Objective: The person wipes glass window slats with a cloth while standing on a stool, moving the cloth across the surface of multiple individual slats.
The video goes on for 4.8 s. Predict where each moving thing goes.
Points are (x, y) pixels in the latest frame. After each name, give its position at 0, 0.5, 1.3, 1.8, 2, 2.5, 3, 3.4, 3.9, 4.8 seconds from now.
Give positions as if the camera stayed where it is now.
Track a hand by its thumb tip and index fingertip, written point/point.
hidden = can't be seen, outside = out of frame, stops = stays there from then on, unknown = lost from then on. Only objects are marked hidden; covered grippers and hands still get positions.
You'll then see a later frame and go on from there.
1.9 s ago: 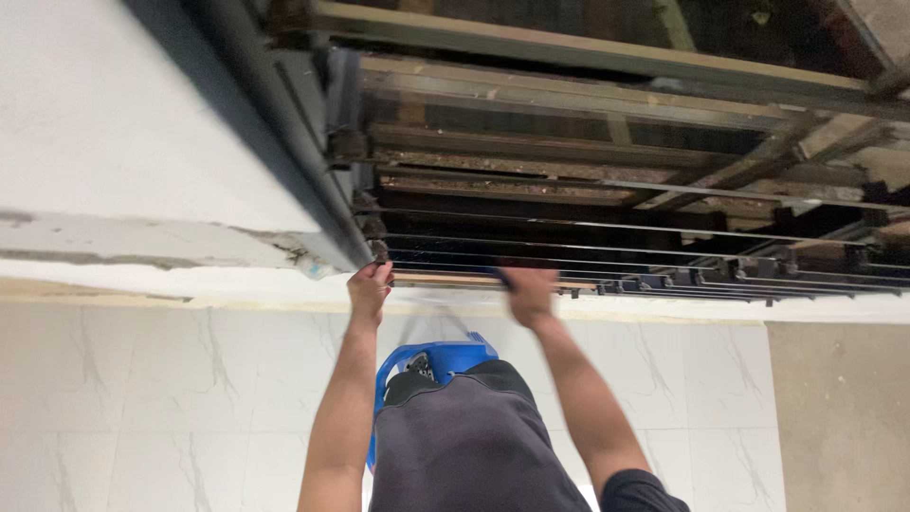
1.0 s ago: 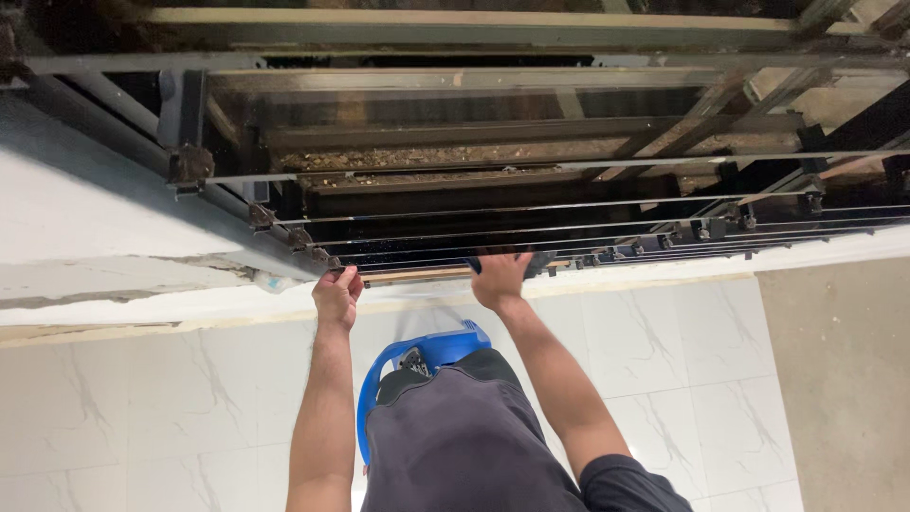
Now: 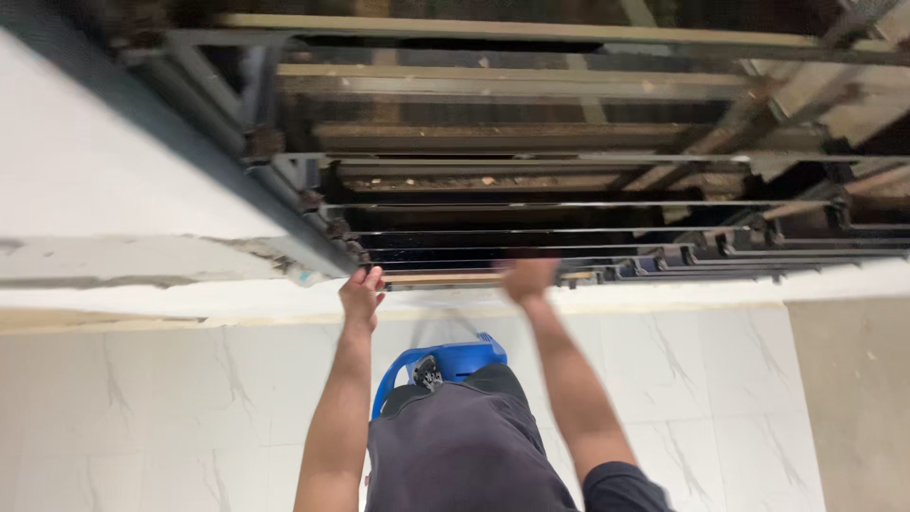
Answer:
dark blue-gray cleaning cloth: (530, 267) (551, 251) (565, 252) (606, 270) (525, 273) (522, 267) (397, 269) (615, 264) (522, 268) (608, 261)
left hand: (378, 268)/(380, 271) (338, 272)/(345, 269) (332, 274)/(345, 272) (351, 266)/(354, 264) (356, 268)/(357, 264) (344, 266)/(352, 261) (331, 261)/(349, 257) (335, 264)/(352, 257) (333, 264)/(351, 259) (338, 265)/(359, 261)
right hand: (503, 259)/(516, 269) (515, 241)/(523, 237) (509, 250)/(505, 245) (571, 263)/(568, 266) (502, 270)/(505, 272) (498, 256)/(511, 264) (377, 273)/(380, 270) (572, 252)/(576, 248) (496, 258)/(500, 272) (579, 253)/(581, 244)

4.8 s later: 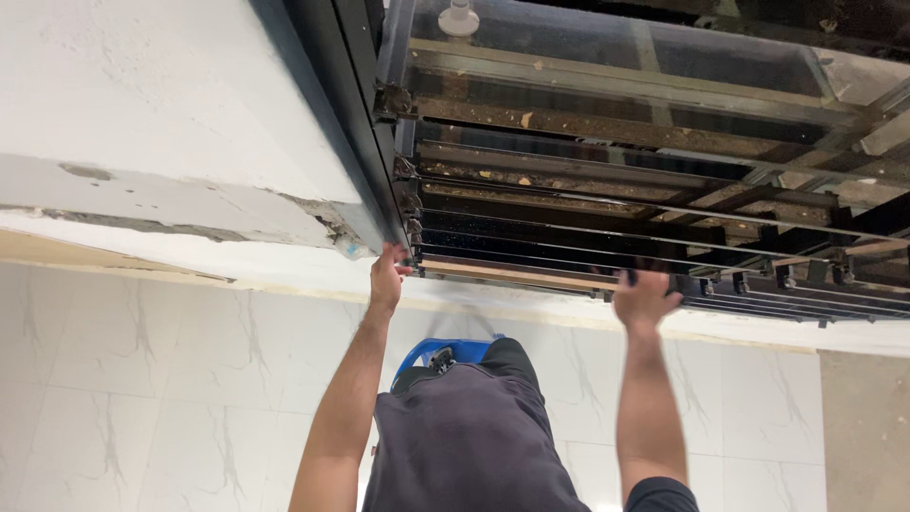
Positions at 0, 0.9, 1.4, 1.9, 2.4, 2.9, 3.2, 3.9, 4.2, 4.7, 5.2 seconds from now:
dark blue-gray cleaning cloth: (650, 284) (657, 294) (579, 256) (496, 237) (551, 254) (459, 233) (443, 233) (492, 248) (630, 276) (687, 274) (620, 252)
left hand: (385, 245)/(403, 245) (388, 260)/(406, 258) (388, 274)/(407, 271) (382, 277)/(403, 276) (373, 268)/(396, 266) (363, 271)/(386, 267) (374, 261)/(397, 259) (410, 255)/(428, 260) (408, 260)/(426, 266) (392, 224)/(400, 224) (401, 218)/(404, 213)
right hand: (622, 272)/(625, 264) (625, 286)/(625, 286) (550, 253)/(559, 253) (477, 242)/(475, 222) (538, 256)/(526, 238) (460, 248)/(437, 220) (442, 248)/(416, 221) (470, 251)/(462, 236) (598, 271)/(598, 267) (609, 271)/(617, 258) (572, 239)/(575, 243)

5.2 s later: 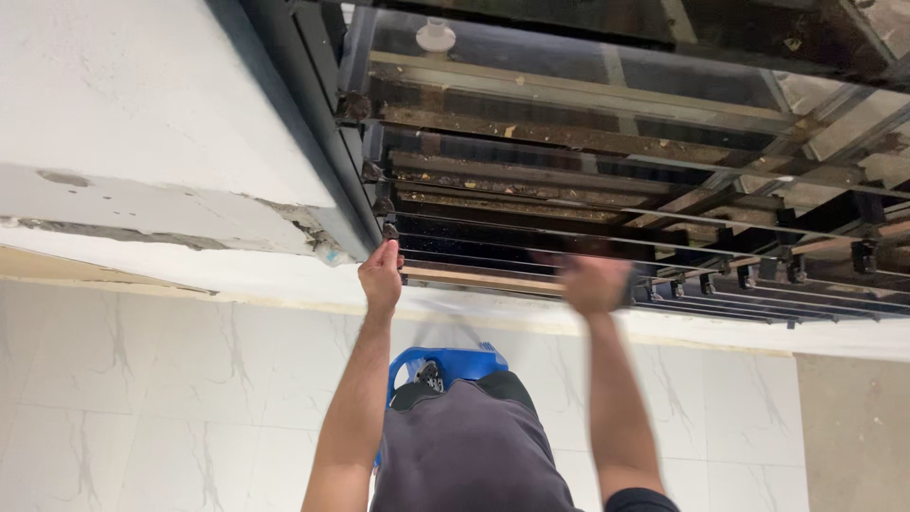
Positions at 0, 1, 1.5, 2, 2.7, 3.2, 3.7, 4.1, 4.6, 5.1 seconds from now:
dark blue-gray cleaning cloth: (606, 279) (454, 260) (591, 272) (442, 253) (656, 282) (440, 254) (563, 268) (481, 255) (650, 279) (457, 253)
right hand: (560, 265)/(562, 269) (409, 266)/(408, 234) (534, 259)/(538, 245) (407, 249)/(408, 243) (584, 256)/(592, 245) (420, 257)/(420, 246) (528, 255)/(550, 275) (450, 254)/(449, 244) (590, 254)/(593, 239) (419, 259)/(410, 231)

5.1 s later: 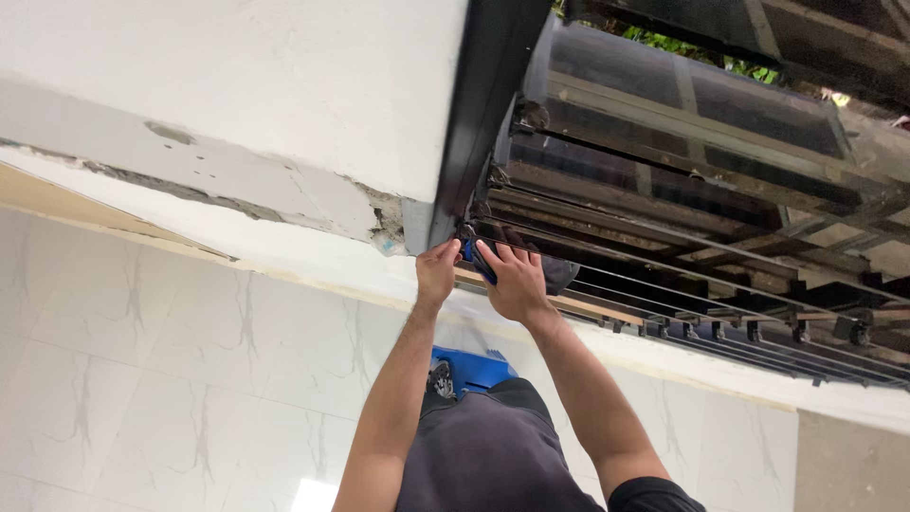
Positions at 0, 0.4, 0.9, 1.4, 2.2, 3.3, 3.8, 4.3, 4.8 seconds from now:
dark blue-gray cleaning cloth: (523, 266) (612, 292) (505, 259) (692, 325) (722, 344) (534, 272) (625, 299) (529, 269) (516, 265)
right hand: (483, 266)/(480, 237) (558, 270)/(560, 255) (467, 257)/(467, 241) (623, 295)/(627, 280) (674, 320)/(673, 321) (515, 283)/(497, 252) (598, 292)/(583, 277) (500, 271)/(484, 241) (481, 258)/(475, 233)

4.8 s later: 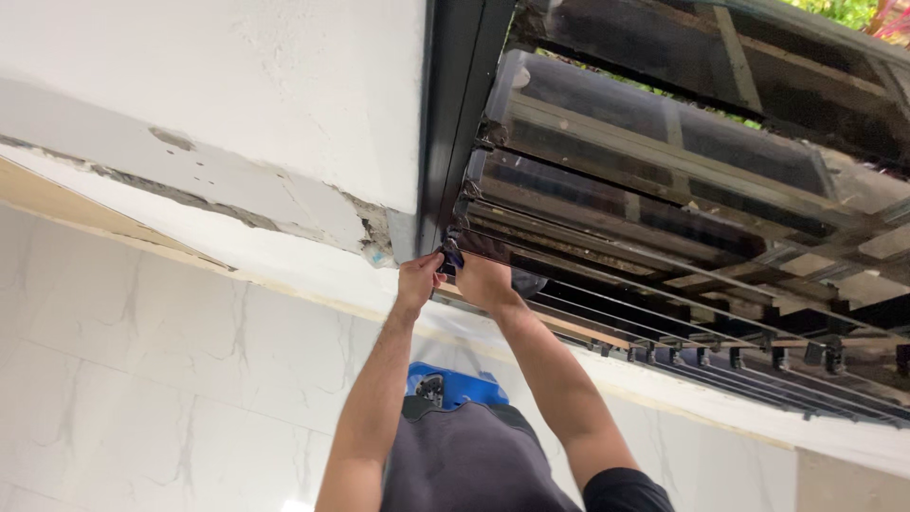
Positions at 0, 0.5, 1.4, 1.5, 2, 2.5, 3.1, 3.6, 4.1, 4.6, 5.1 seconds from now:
dark blue-gray cleaning cloth: (495, 272) (674, 348) (648, 332) (561, 293) (489, 268) (694, 349) (700, 352) (504, 284) (568, 301) (486, 268) (544, 299)
right hand: (461, 264)/(456, 240) (621, 319)/(622, 293) (601, 300)/(597, 293) (525, 290)/(515, 267) (461, 267)/(453, 247) (630, 307)/(629, 283) (657, 330)/(657, 327) (492, 294)/(478, 264) (535, 291)/(533, 272) (457, 270)/(448, 248) (520, 293)/(526, 283)

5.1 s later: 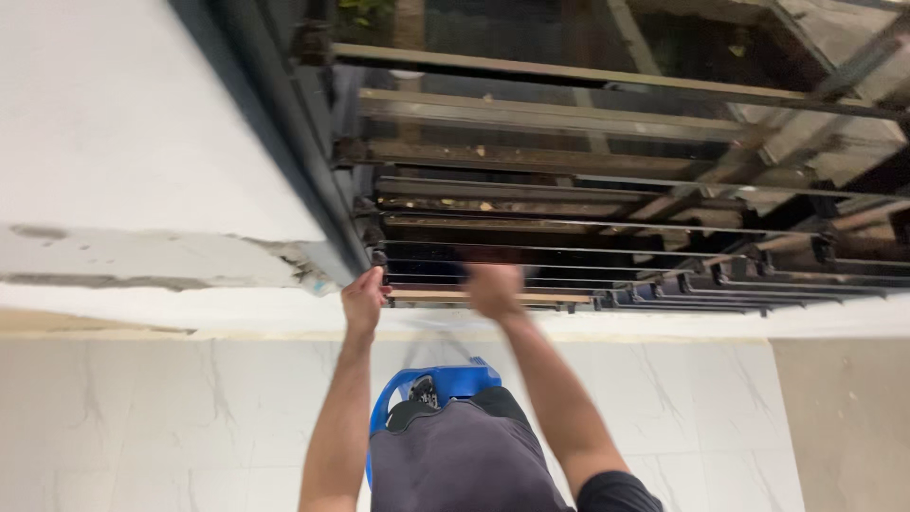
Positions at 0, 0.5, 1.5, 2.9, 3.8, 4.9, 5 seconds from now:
dark blue-gray cleaning cloth: (496, 276) (456, 273) (439, 281) (561, 282) (562, 269) (507, 279) (568, 281)
left hand: (379, 270)/(386, 269) (380, 271)/(389, 271) (373, 272)/(379, 267) (371, 269)/(375, 267) (366, 264)/(369, 262) (372, 271)/(371, 269) (371, 272)/(371, 270)
right hand: (471, 277)/(474, 265) (434, 292)/(417, 267) (432, 299)/(391, 277) (532, 278)/(531, 277) (528, 269)/(529, 268) (486, 279)/(480, 275) (546, 277)/(563, 291)

